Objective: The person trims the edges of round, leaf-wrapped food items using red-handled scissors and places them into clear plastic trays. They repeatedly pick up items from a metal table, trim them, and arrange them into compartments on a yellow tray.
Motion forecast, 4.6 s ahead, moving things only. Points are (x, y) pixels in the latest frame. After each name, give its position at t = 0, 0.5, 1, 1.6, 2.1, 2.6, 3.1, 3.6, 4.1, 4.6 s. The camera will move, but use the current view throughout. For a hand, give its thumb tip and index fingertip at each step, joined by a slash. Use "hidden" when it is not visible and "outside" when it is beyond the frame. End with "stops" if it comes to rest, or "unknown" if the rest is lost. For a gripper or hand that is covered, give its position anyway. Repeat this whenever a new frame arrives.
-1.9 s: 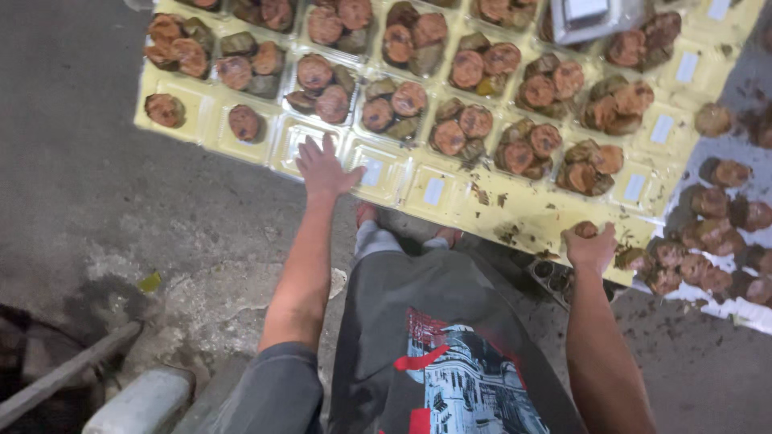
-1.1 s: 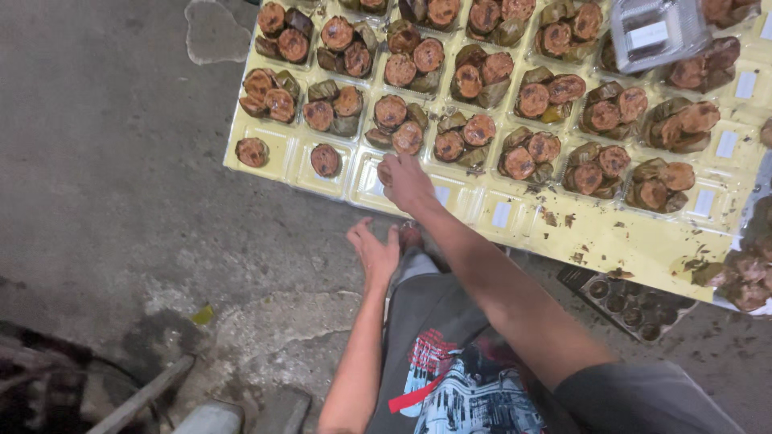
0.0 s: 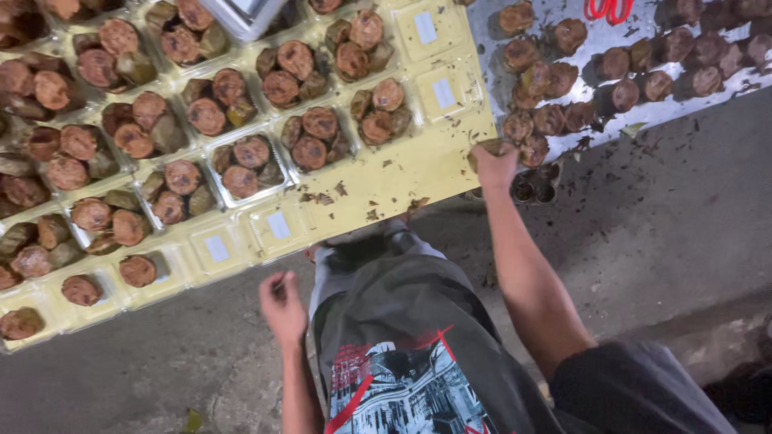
round leaf-wrapped cake: (490, 152) (435, 177) (416, 187) (410, 185) (351, 214) (205, 251) (206, 244) stops
stack of leaf-wrapped cakes: hidden hidden hidden hidden hidden hidden hidden hidden (542, 142) (592, 147)
stack of leaf-wrapped cakes: hidden hidden hidden hidden hidden hidden hidden hidden (505, 140) (535, 126)
left hand: (289, 277)/(283, 275) (413, 153)/(436, 155) (404, 164)/(419, 171) (402, 164)/(413, 175) (360, 195)/(362, 204) (212, 243)/(197, 245) (220, 266)/(230, 261) (261, 280)/(263, 279) (516, 145)/(502, 119) (535, 139)/(527, 119)
right hand: (474, 149)/(498, 146) (432, 220)/(437, 180) (426, 213)/(433, 175) (420, 224)/(421, 187) (457, 204)/(449, 194) (469, 231)/(466, 225) (424, 269)/(433, 257) (469, 250)/(494, 230) (527, 158)/(572, 119) (603, 152)/(587, 139)

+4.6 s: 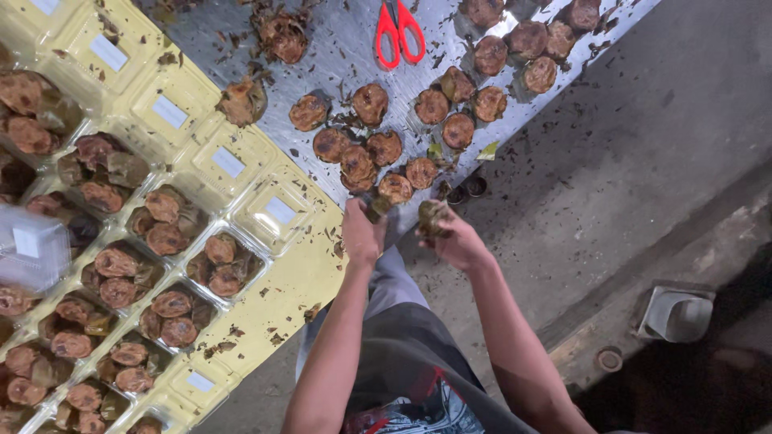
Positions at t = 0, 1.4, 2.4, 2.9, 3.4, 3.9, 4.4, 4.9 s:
stack of leaf-wrapped cakes: (432, 217) (497, 104) (385, 244) (166, 410) outside outside outside (163, 430)
stack of leaf-wrapped cakes: (376, 207) (469, 84) (248, 387) outside outside outside outside outside
left hand: (383, 219)/(364, 206) (475, 101)/(457, 73) (248, 399)/(239, 359) outside outside outside outside outside
right hand: (440, 224)/(429, 204) (484, 110)/(522, 75) (380, 265)/(367, 242) outside/(127, 428) outside outside outside outside

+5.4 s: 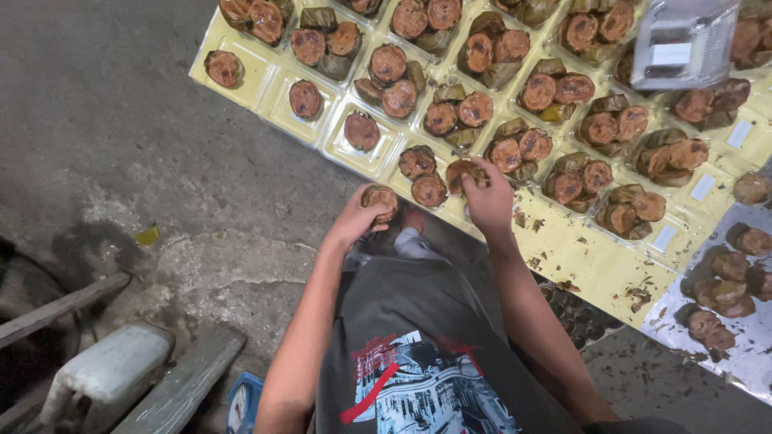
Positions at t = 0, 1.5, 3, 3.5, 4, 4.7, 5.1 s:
stack of leaf-wrapped cakes: (379, 201) (363, 159) stops
left hand: (387, 208)/(381, 187) (366, 164)/(354, 146) (414, 168)/(399, 149) (423, 173)/(430, 155) (415, 176)/(422, 148) (404, 156)/(405, 140) (404, 198)/(392, 170)
right hand: (464, 178)/(473, 159) (395, 189)/(397, 168) (439, 176)/(450, 152) (438, 176)/(449, 160) (435, 177)/(438, 155) (427, 179)/(451, 150) (416, 207)/(447, 159)

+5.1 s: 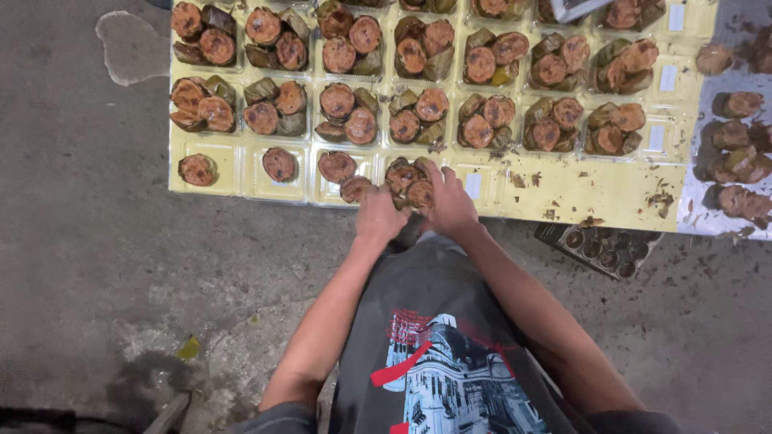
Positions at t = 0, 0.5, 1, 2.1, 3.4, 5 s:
stack of leaf-wrapped cakes: hidden hidden hidden (755, 153) (750, 140) (439, 222)
left hand: (408, 209)/(386, 189) (407, 207)/(389, 188) (406, 209)/(386, 181) (663, 182)/(664, 165) (753, 147)/(754, 123) (453, 222)/(432, 214)
right hand: (422, 213)/(430, 158) (413, 200)/(418, 150) (423, 212)/(441, 161) (724, 211)/(770, 190) outside unknown

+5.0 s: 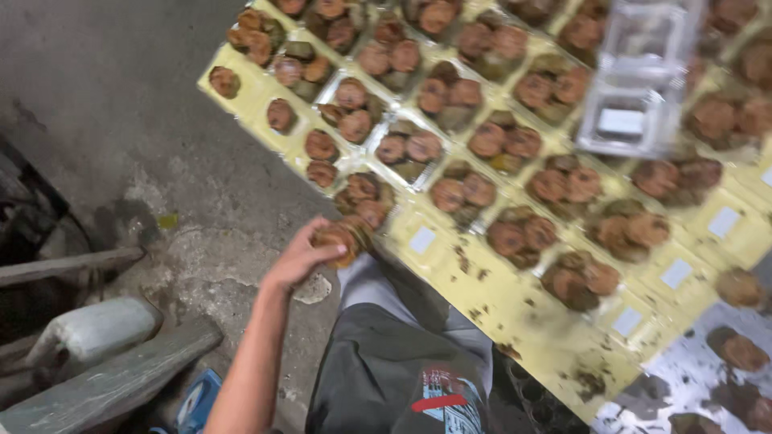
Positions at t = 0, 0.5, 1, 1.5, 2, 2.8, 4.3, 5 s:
stack of leaf-wrapped cakes: (339, 242) (264, 152) (271, 129) (260, 122) (247, 86) (224, 87) (244, 89) (245, 91)
stack of leaf-wrapped cakes: hidden (416, 234) (344, 194) (283, 140) (234, 103) (263, 98) (257, 105) (254, 114)
left hand: (343, 248)/(339, 232) (255, 150)/(260, 146) (262, 131)/(265, 122) (241, 113)/(253, 112) (231, 70)/(250, 76) (210, 79)/(203, 82) (227, 110)/(218, 83) (263, 144)/(263, 150)

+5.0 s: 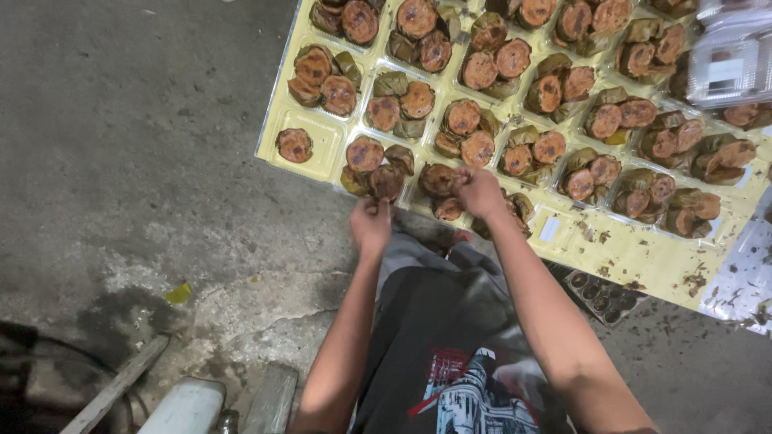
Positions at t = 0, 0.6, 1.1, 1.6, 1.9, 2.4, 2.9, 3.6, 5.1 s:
left hand: (385, 199)/(378, 203) (372, 191)/(344, 187) (396, 190)/(375, 145) (361, 199)/(339, 163) (367, 191)/(349, 163) (363, 187)/(346, 160) (458, 206)/(460, 173) (539, 232)/(522, 232) outside
right hand: (456, 182)/(458, 170) (450, 205)/(460, 195) (389, 160)/(391, 152) (397, 163)/(395, 155) (411, 184)/(410, 168) (476, 242)/(480, 224) (475, 254)/(479, 227) (652, 385)/(639, 384) outside

